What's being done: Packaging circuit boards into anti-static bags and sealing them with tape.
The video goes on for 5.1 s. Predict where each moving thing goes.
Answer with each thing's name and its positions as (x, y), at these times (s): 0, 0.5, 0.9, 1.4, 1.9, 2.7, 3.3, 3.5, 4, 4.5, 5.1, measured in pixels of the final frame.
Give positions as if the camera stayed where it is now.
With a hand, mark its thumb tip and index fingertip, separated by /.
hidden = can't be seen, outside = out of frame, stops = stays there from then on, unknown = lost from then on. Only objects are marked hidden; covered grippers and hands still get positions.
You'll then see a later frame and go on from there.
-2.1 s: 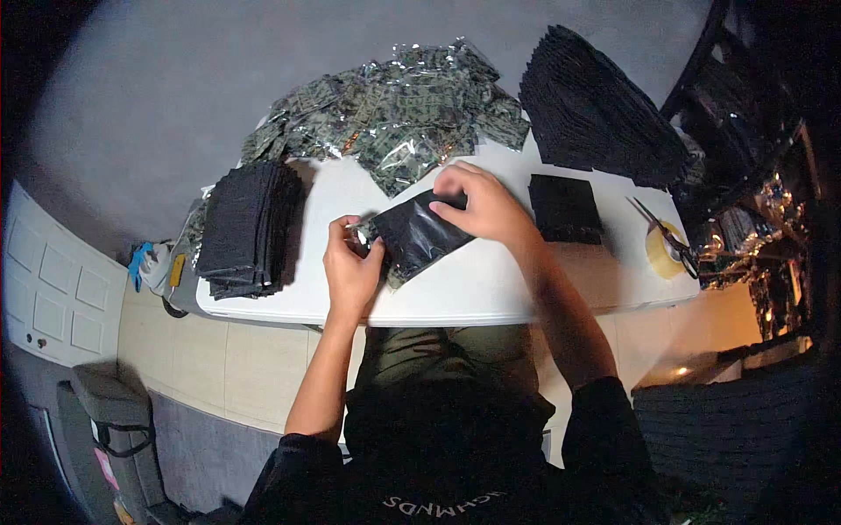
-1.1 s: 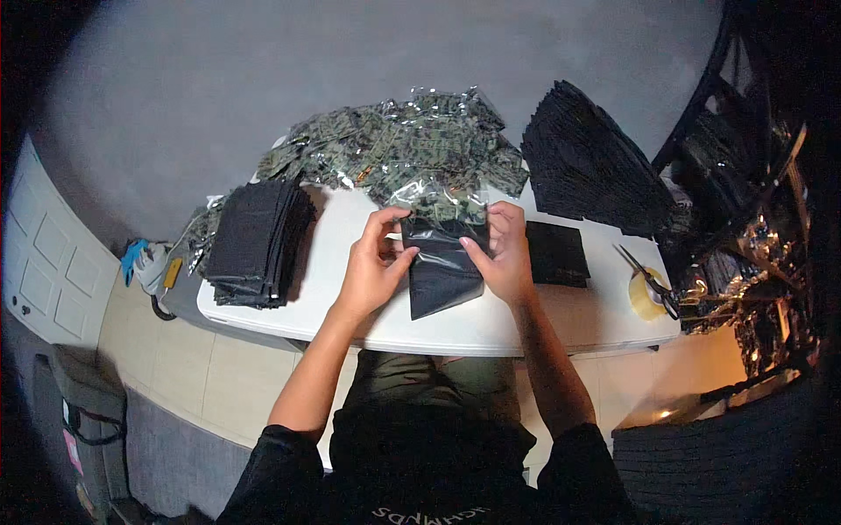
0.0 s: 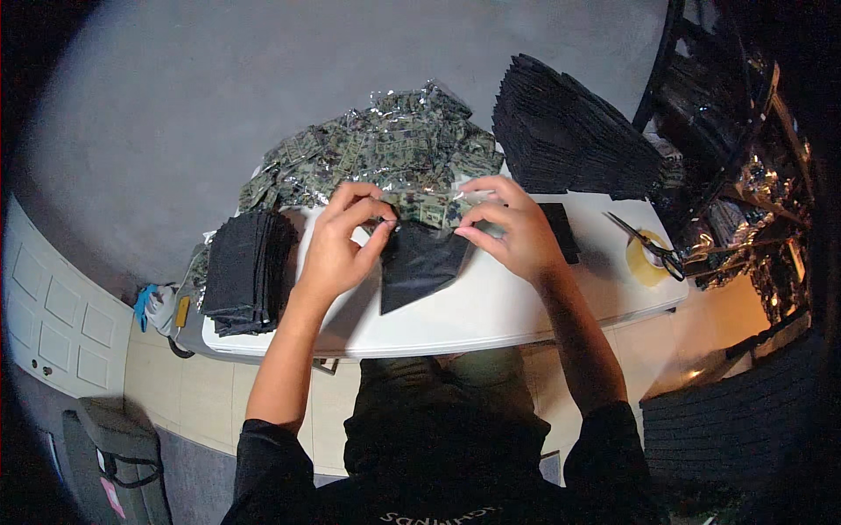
black plastic bag: (420, 265) (429, 261) (425, 263) (431, 272) (434, 270) (435, 265) (427, 269) (421, 266) (428, 258) (435, 275) (435, 280)
left hand: (383, 227)/(384, 219) (380, 222)/(378, 212) (382, 229)/(380, 223) (384, 247)/(384, 242) (398, 260)/(397, 245) (392, 263)/(390, 248) (397, 237)/(395, 233) (386, 231)/(381, 223) (401, 258)/(405, 266) (387, 252)/(393, 264) (421, 276)/(416, 247)
right hand: (463, 234)/(471, 224) (463, 226)/(474, 217) (460, 229)/(475, 219) (464, 255)/(475, 242) (477, 256)/(480, 241) (475, 249)/(478, 238) (445, 249)/(457, 235) (445, 257)/(454, 260) (461, 251)/(468, 258) (461, 252)/(472, 253) (455, 283)/(461, 242)

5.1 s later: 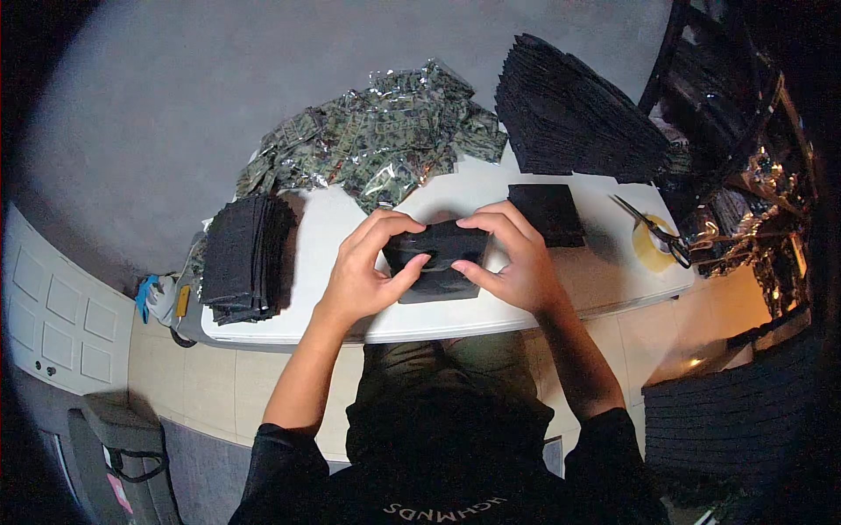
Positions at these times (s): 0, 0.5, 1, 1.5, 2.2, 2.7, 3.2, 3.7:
left hand: (423, 259)/(417, 229) (416, 252)/(413, 227) (417, 253)/(415, 227) (417, 261)/(414, 243) (392, 257)/(389, 242) (386, 222)/(386, 210) (463, 317)/(441, 263) (464, 316)/(442, 263)
right hand: (458, 266)/(464, 223) (455, 262)/(457, 225) (455, 256)/(460, 232) (467, 255)/(470, 243) (480, 240)/(486, 234) (471, 217)/(474, 195) (447, 306)/(450, 259) (445, 304)/(451, 262)

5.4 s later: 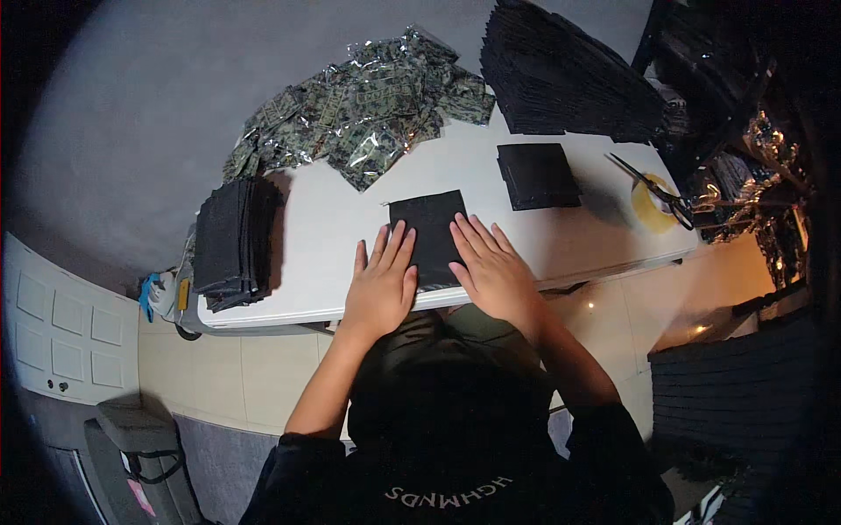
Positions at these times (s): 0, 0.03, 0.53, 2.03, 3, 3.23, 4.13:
black plastic bag: (432, 240) (432, 240) (435, 244) (434, 230) (438, 235) (441, 232) (436, 216)
left hand: (416, 270)/(413, 231) (412, 275)/(411, 236) (402, 284)/(398, 260) (409, 256)/(376, 197) (410, 258)/(389, 195) (416, 253)/(403, 185) (380, 212)/(377, 200)
right hand: (453, 267)/(457, 226) (456, 269)/(460, 228) (474, 276)/(474, 249) (442, 219)/(433, 184) (454, 216)/(457, 201) (453, 220)/(452, 207) (482, 194)/(485, 187)

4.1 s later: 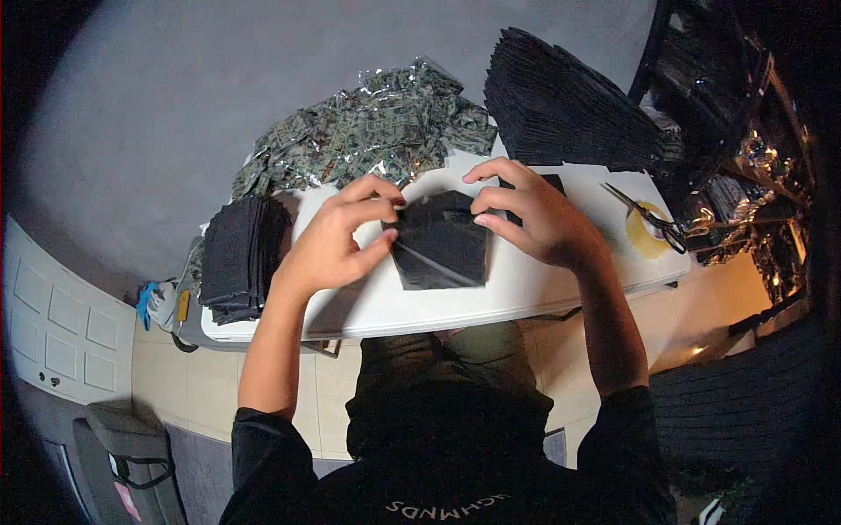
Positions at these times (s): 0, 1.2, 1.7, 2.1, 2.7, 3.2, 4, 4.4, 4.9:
black plastic bag: (439, 243) (434, 251) (434, 260) (436, 261) (436, 261) (436, 261) (436, 261) (433, 260) (431, 231)
left hand: (388, 238)/(386, 226) (395, 231)/(390, 234) (443, 277)/(432, 230) unknown
right hand: (483, 222)/(485, 216) (462, 215)/(475, 215) (429, 272)/(442, 230) (432, 276)/(444, 235) (431, 279)/(444, 237) (447, 284)/(456, 247) (434, 283)/(444, 244) (439, 281)/(463, 236) (450, 218)/(474, 173)

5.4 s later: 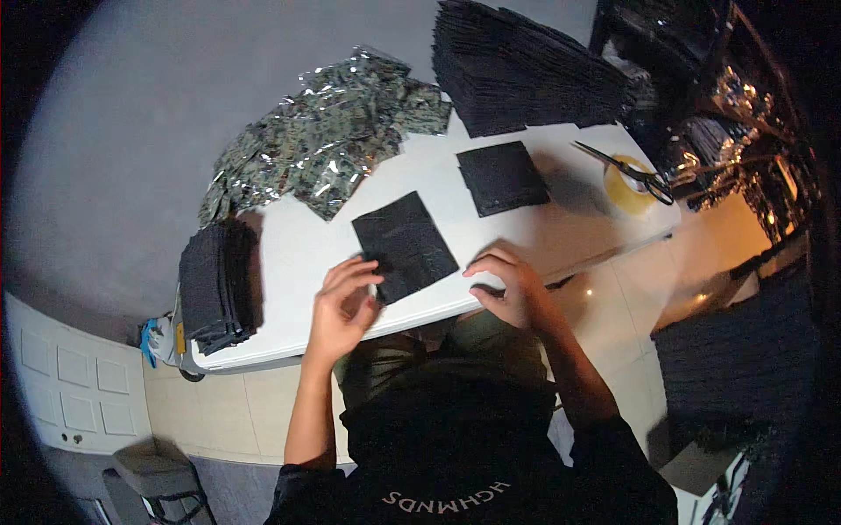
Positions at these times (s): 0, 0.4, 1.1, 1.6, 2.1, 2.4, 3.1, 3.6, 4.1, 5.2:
black plastic bag: (405, 247) (405, 247) (405, 247) (405, 247) (405, 247) (405, 247) (394, 253) stops
strip of clear tape: hidden hidden (598, 266) (495, 271) (416, 290) (405, 291) (363, 189) (392, 191) (385, 194) (386, 204)
left hand: (373, 298)/(380, 280) (461, 246)/(440, 274) (602, 253)/(604, 246) (490, 271)/(492, 269) (405, 304)/(399, 285) (396, 304)/(397, 300) (370, 232)/(354, 196) (406, 245)/(388, 199) (401, 249)/(380, 202) (404, 262)/(382, 213)
right hand: (476, 289)/(471, 274) (544, 261)/(546, 279) (598, 268)/(598, 266) (502, 273)/(503, 263) (431, 290)/(428, 285) (419, 293)/(418, 288) (415, 244)/(413, 222) (398, 246)/(397, 208) (401, 256)/(395, 221) (416, 291)/(404, 268)

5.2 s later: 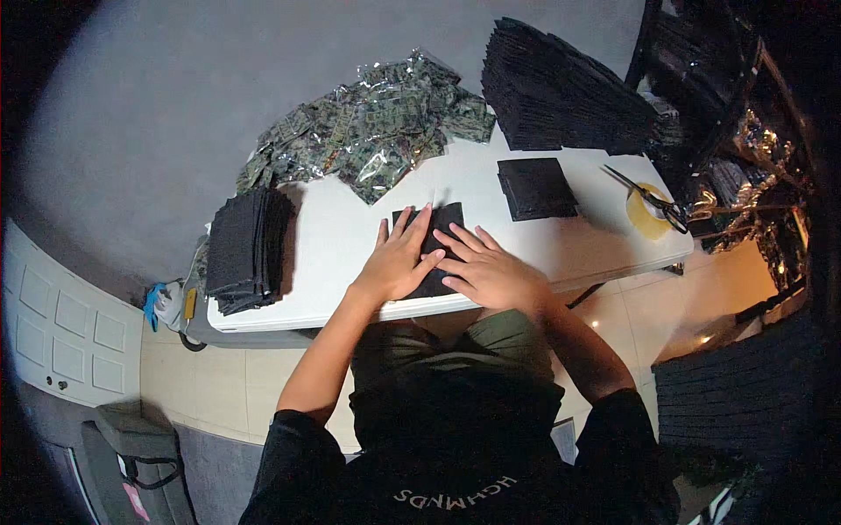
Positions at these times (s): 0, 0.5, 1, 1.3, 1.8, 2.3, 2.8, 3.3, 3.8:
strip of clear tape: (431, 197) (427, 191) (428, 192) (433, 229) (432, 267) (415, 242) (400, 220) stops
left hand: (440, 252)/(425, 205) (435, 243)/(421, 199) (436, 247)/(422, 201) (431, 294)/(423, 234) (409, 312)/(423, 272) (406, 288)/(405, 250) (399, 255)/(395, 226) (393, 252)/(389, 223) (391, 249)/(388, 220)
right hand: (448, 282)/(439, 259) (431, 260)/(423, 234) (454, 312)/(430, 275) (462, 303)/(449, 285) (459, 302)/(457, 293) (460, 282)/(461, 278) (452, 252)/(455, 251) (447, 253)/(459, 248) (448, 252)/(460, 246)

